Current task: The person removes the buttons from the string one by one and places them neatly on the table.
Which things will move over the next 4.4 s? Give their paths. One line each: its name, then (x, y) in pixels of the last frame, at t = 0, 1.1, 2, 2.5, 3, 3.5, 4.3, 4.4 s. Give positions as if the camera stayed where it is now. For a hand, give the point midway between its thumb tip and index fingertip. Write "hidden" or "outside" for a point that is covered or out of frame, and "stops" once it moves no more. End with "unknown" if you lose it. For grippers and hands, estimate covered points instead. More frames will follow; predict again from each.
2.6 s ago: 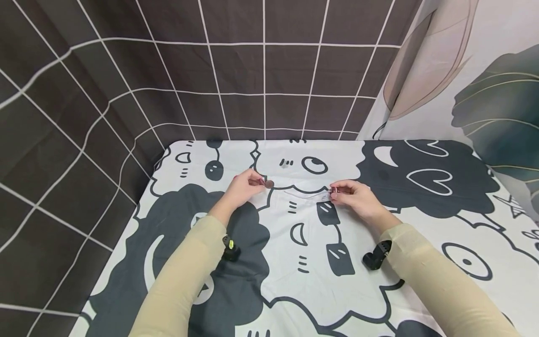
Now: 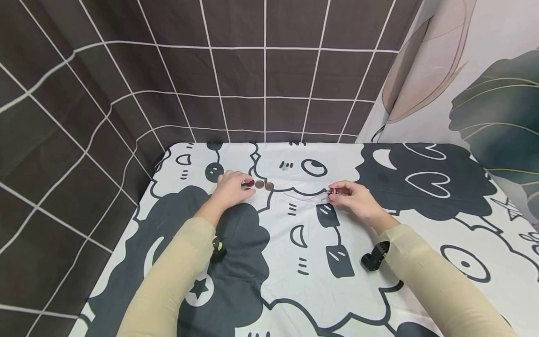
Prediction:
left hand: (256, 185) (279, 185) (293, 185) (301, 191) (310, 192) (320, 197) (328, 197) (328, 197)

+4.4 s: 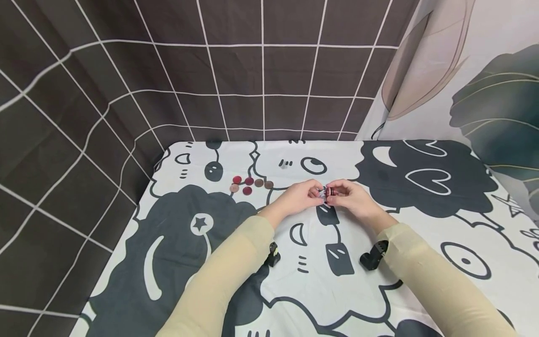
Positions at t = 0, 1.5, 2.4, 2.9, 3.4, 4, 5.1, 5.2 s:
dark red button: hidden hidden (323, 193) (319, 192) (314, 192) (310, 189) (298, 187) (297, 187)
left hand: (328, 195) (332, 196) (329, 196) (325, 192) (322, 192) (317, 190) (306, 188) (305, 188)

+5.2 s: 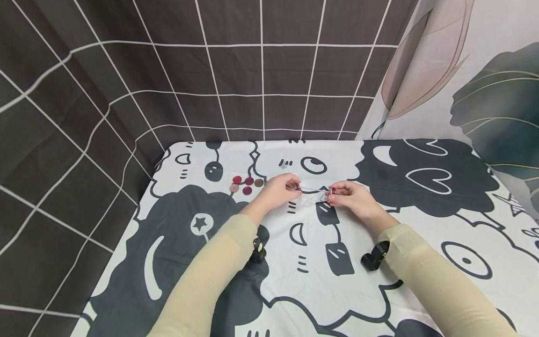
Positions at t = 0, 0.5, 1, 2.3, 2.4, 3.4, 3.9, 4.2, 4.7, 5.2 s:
dark red button: (297, 187) (292, 187) (285, 184) (272, 182) (271, 182) (257, 187) (258, 190) (258, 191) hidden hidden
left hand: (305, 188) (300, 186) (292, 185) (278, 182) (277, 182) (264, 188) (262, 191) (262, 191) (267, 186) (275, 183)

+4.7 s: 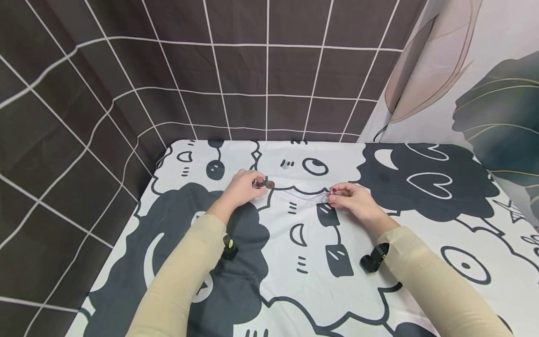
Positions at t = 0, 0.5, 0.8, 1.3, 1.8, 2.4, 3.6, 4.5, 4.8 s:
left hand: (268, 186) (276, 183) (282, 182) (293, 183) (302, 189) (314, 193) (332, 195) stops

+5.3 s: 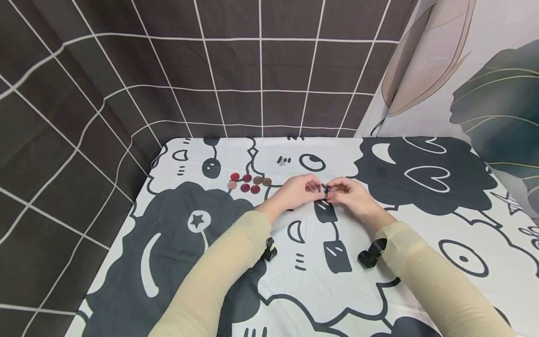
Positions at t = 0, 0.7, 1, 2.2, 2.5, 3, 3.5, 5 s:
pale pink button: (322, 190) (315, 187) (311, 185) (298, 180) (295, 179) (289, 179) (284, 178) (269, 177)
left hand: (327, 191) (321, 188) (318, 187) (305, 181) (302, 180) (297, 179) (291, 179) (274, 178)

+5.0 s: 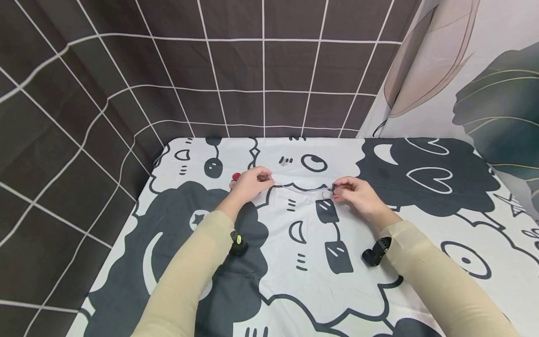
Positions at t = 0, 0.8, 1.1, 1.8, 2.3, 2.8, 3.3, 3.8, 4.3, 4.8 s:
pale pink button: (270, 177) (266, 188) (267, 189) (267, 189) hidden hidden hidden hidden (267, 191) (267, 191)
left hand: (276, 178) (273, 188) (272, 188) (274, 187) (278, 183) (289, 183) (304, 183) (319, 183) (329, 189) (336, 192)

